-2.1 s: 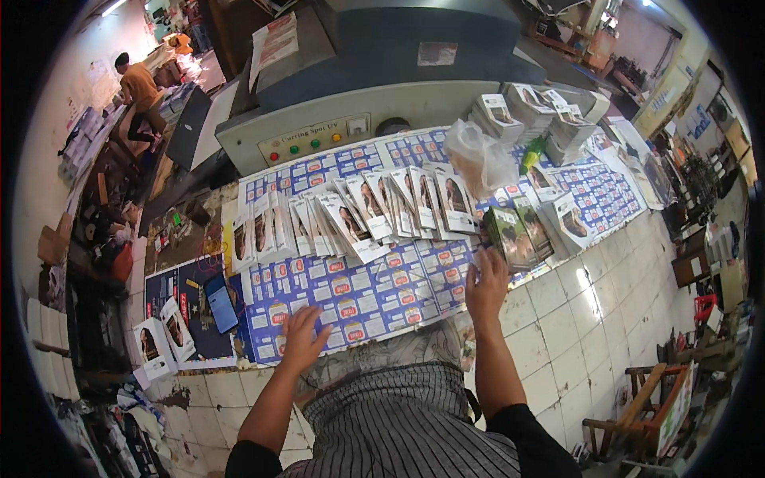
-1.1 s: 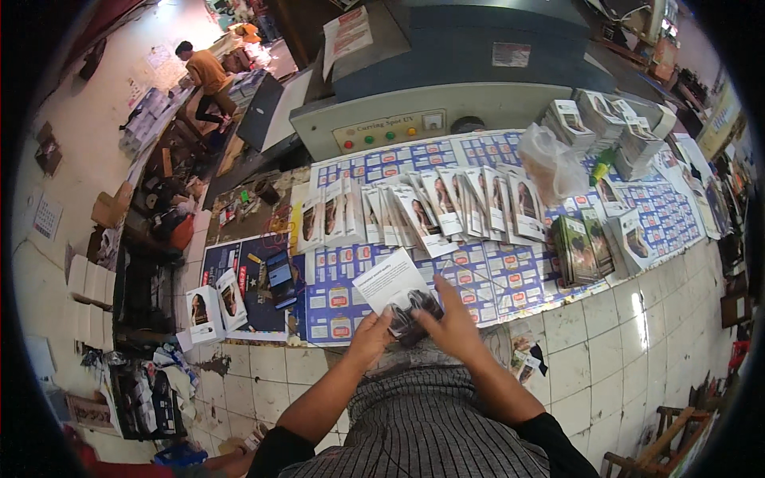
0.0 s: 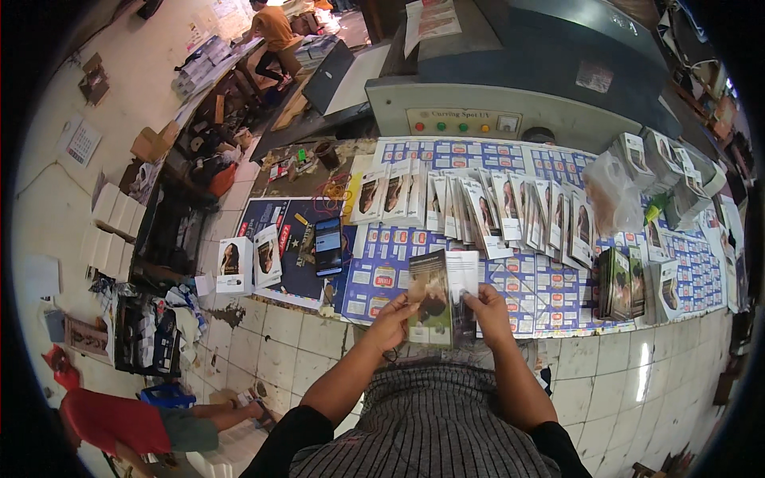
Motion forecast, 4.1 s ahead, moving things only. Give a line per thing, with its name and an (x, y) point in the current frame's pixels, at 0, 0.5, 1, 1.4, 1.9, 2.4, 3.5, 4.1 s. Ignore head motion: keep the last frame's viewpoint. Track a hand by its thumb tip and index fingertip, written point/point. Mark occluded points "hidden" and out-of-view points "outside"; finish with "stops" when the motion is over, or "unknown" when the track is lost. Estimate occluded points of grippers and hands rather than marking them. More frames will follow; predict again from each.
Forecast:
folded printed packaging card: (445, 299) (451, 295) (440, 298) (443, 289) (450, 293) (419, 292) (412, 289) (412, 290)
left hand: (416, 301)/(424, 289) (431, 308)/(448, 286) (438, 314)/(441, 288) (430, 315)/(436, 289) (441, 310)/(450, 281) (405, 301)/(410, 280) unknown
right hand: (465, 291)/(465, 287) (476, 289)/(474, 284) (446, 296)/(453, 275) (452, 292)/(466, 268) (470, 295)/(468, 284) (431, 299)/(437, 270) (423, 299)/(431, 270) (422, 299)/(430, 270)

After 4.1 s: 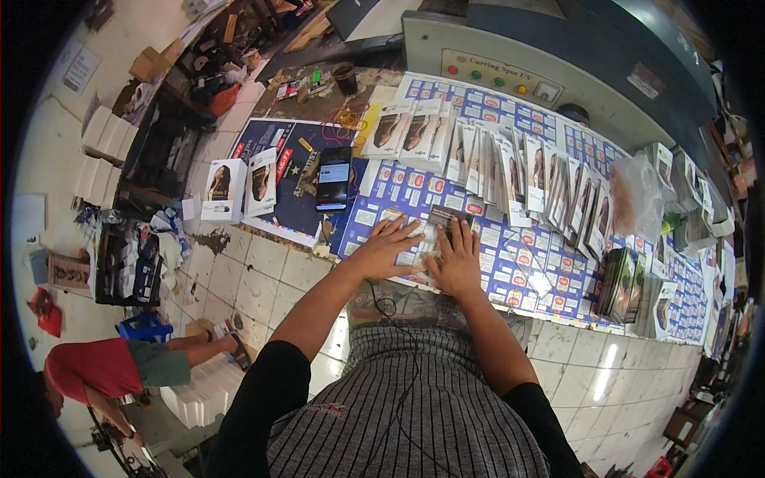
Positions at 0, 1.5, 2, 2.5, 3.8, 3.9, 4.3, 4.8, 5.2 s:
folded printed packaging card: (429, 245) hidden (433, 246) (435, 242) (602, 222) stops
folded printed packaging card: hidden hidden hidden hidden (507, 242) (479, 245) (469, 241) (452, 271) (443, 265)
right hand: (428, 253)/(442, 223) (488, 228)/(495, 209) (498, 275)/(500, 257) (437, 270)/(443, 259) (524, 269)/(530, 251) (506, 263)/(506, 246) (453, 273)/(473, 240) (495, 257)/(485, 248) (455, 271)/(473, 246)

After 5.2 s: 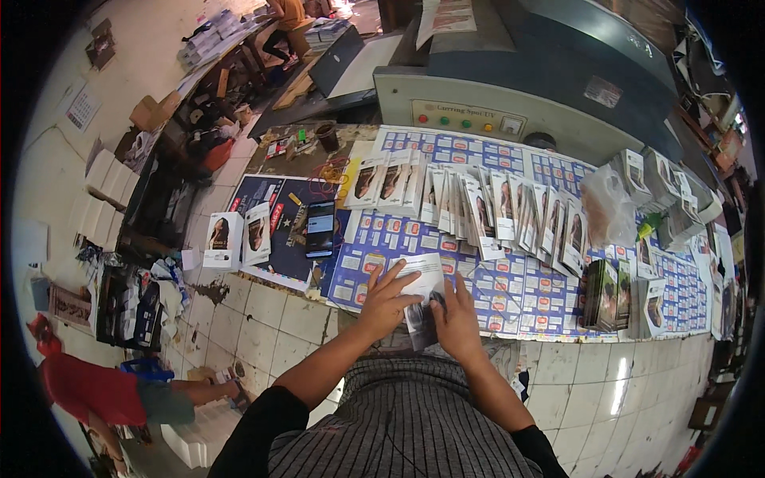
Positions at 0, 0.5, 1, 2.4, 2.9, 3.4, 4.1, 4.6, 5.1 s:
folded printed packaging card: (422, 299) (404, 299) (432, 287) (405, 280) stops
left hand: (405, 298)/(420, 298) (395, 292)/(401, 276) (409, 279)/(402, 270) (393, 281)/(397, 263) (398, 289)/(398, 262) (391, 284)/(398, 262) (393, 303)/(398, 264) stops
right hand: (434, 302)/(449, 278) (418, 299)/(425, 276) (464, 286)/(472, 274) (404, 291)/(413, 263) (412, 289)/(414, 264) (405, 288)/(410, 262) (406, 288)/(413, 262) (415, 280)/(427, 257) (415, 278)/(427, 255)

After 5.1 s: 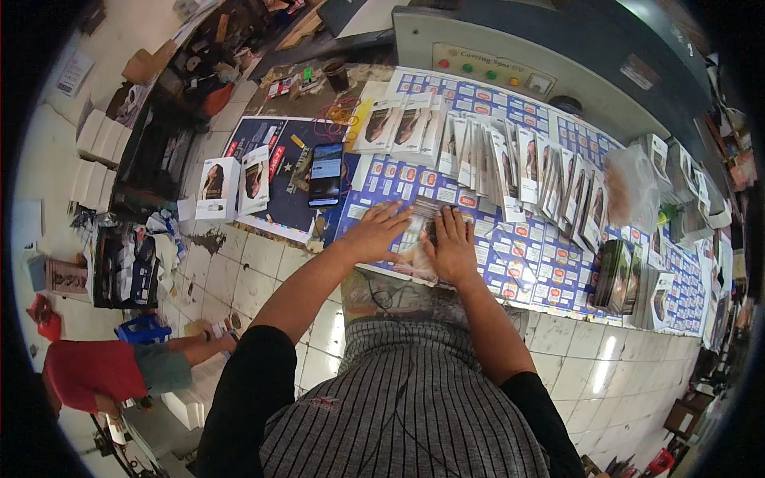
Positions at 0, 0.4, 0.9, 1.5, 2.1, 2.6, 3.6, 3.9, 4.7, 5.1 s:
folded printed packaging card: (420, 237) (418, 237) (419, 237) (420, 238) (422, 238) (426, 227) (596, 214) stops
folded printed packaging card: hidden hidden hidden hidden hidden hidden (604, 258) (475, 235) (439, 236) (431, 235)
right hand: (428, 234)/(442, 210) (481, 252)/(493, 232) (444, 281)/(444, 257) (472, 210)/(477, 193) (463, 279)/(456, 263) (431, 243)/(435, 231) (590, 278)/(601, 262) (486, 256)/(498, 234) (455, 247)/(469, 222) (443, 249)/(465, 219)

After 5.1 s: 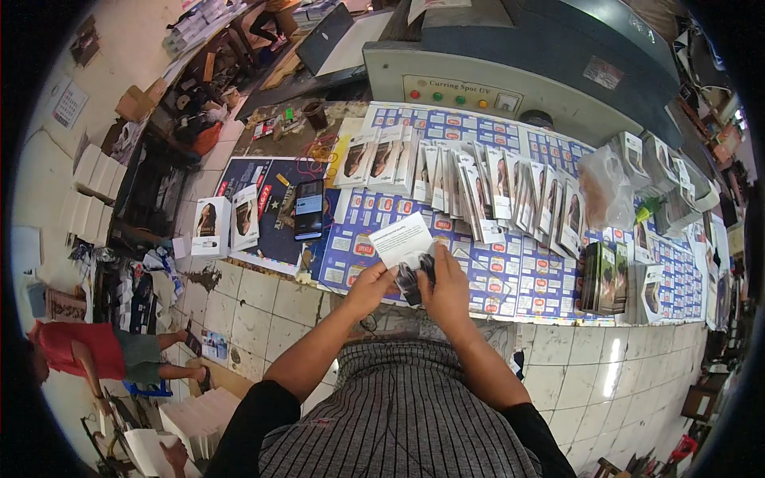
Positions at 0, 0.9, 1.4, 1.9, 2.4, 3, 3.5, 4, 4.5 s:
left hand: (395, 265)/(404, 261) (373, 256)/(388, 253) (398, 268)/(412, 248) (399, 277)/(403, 256) (381, 272)/(380, 243) (388, 274)/(389, 245) (388, 269)/(395, 246) (395, 283)/(399, 246) (393, 285)/(397, 248)
right hand: (421, 271)/(439, 241) (423, 265)/(427, 254) (447, 263)/(456, 248) (411, 277)/(418, 249) (391, 277)/(399, 248) (420, 269)/(424, 240) (409, 275)/(413, 246) stops

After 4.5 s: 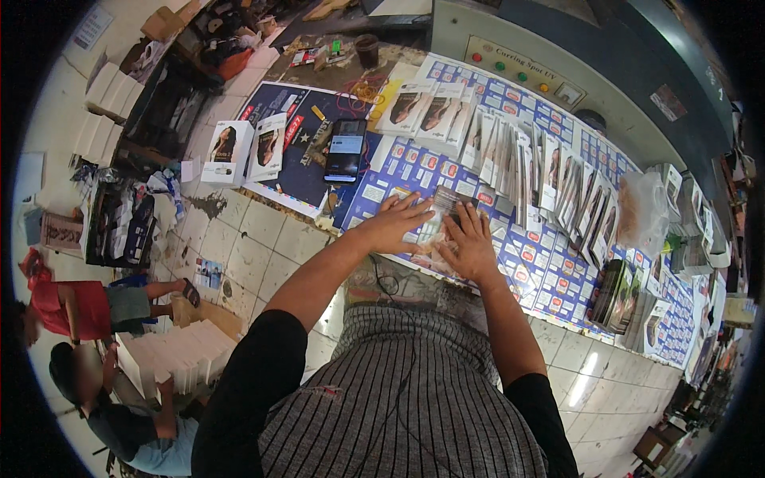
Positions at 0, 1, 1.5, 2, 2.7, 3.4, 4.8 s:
folded printed packaging card: (436, 227) (438, 228) (443, 229) (448, 229) (448, 230) (452, 226) (613, 235)
left hand: (418, 248)/(430, 210) (415, 248)/(429, 208) (417, 252)/(436, 212) (411, 249)/(436, 212) (411, 250)/(437, 210) (415, 250)/(426, 211) (470, 245)/(475, 237)
right hand: (440, 242)/(448, 212) (448, 231)/(456, 204) (501, 269)/(523, 250) (487, 227)/(493, 206) (481, 259)/(476, 240) (444, 240)/(450, 231) (502, 249)/(515, 230)

